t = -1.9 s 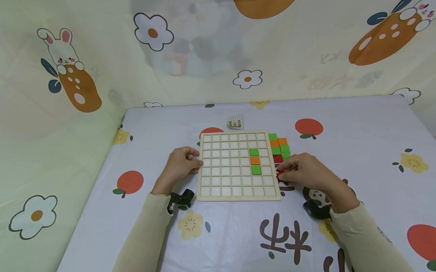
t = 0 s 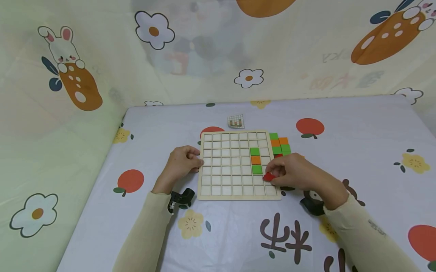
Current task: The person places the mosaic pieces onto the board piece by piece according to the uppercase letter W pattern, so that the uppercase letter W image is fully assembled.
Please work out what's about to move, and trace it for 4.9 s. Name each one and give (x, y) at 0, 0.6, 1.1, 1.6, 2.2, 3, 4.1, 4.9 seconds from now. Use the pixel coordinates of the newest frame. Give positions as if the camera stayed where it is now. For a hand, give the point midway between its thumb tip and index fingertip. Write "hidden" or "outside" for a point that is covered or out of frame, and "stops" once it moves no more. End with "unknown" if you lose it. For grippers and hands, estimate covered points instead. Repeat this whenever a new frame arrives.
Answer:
red quarter-circle tile: (268, 177) (261, 179) stops
right hand: (273, 178) (267, 179) (265, 179) (264, 179) (262, 178) (281, 147) (289, 146) (287, 139)

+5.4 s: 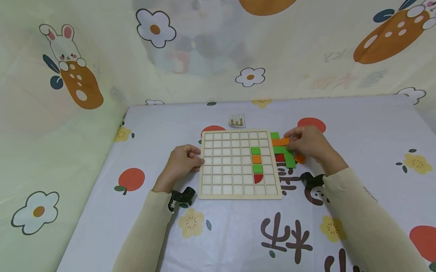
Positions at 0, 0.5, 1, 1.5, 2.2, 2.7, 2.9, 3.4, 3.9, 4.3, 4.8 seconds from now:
orange square tile: (285, 141) (285, 139) (277, 142) (266, 147) (248, 151) (239, 154) (237, 155) (236, 158) stops
right hand: (289, 142) (288, 140) (282, 142) (270, 148) (255, 151) (246, 156) (244, 156) (243, 159) stops

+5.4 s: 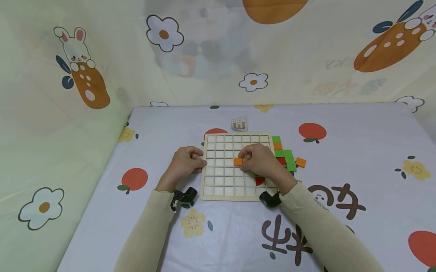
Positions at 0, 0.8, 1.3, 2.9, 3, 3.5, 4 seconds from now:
green square tile: (292, 168) (292, 168) hidden (289, 170) (287, 170) (284, 168) (282, 169)
right hand: (246, 162) (245, 163) (265, 156) (291, 169) (290, 168) (287, 167) (287, 169)

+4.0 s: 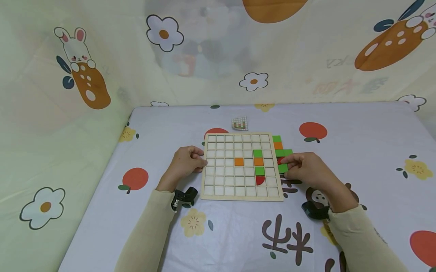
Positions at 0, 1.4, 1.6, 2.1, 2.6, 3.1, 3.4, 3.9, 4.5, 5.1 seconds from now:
green square tile: (283, 168) (280, 168) (280, 168) (275, 166) (265, 164) (257, 164) (252, 165) (246, 166) (241, 168) (240, 169)
right hand: (287, 168) (285, 169) (285, 169) (280, 167) (271, 166) (263, 167) (258, 167) (252, 168) (249, 169) (247, 171)

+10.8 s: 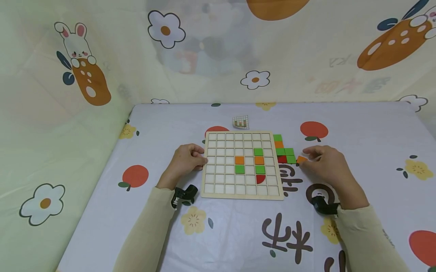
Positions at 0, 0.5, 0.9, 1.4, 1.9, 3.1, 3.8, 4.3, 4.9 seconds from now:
orange square tile: (301, 160) (301, 162) (300, 161) (301, 159) (299, 156) (284, 157) (275, 158) (266, 159) (255, 165)
right hand: (306, 157) (306, 163) (305, 162) (305, 155) (303, 157) (288, 158) (280, 159) (271, 161) (261, 166)

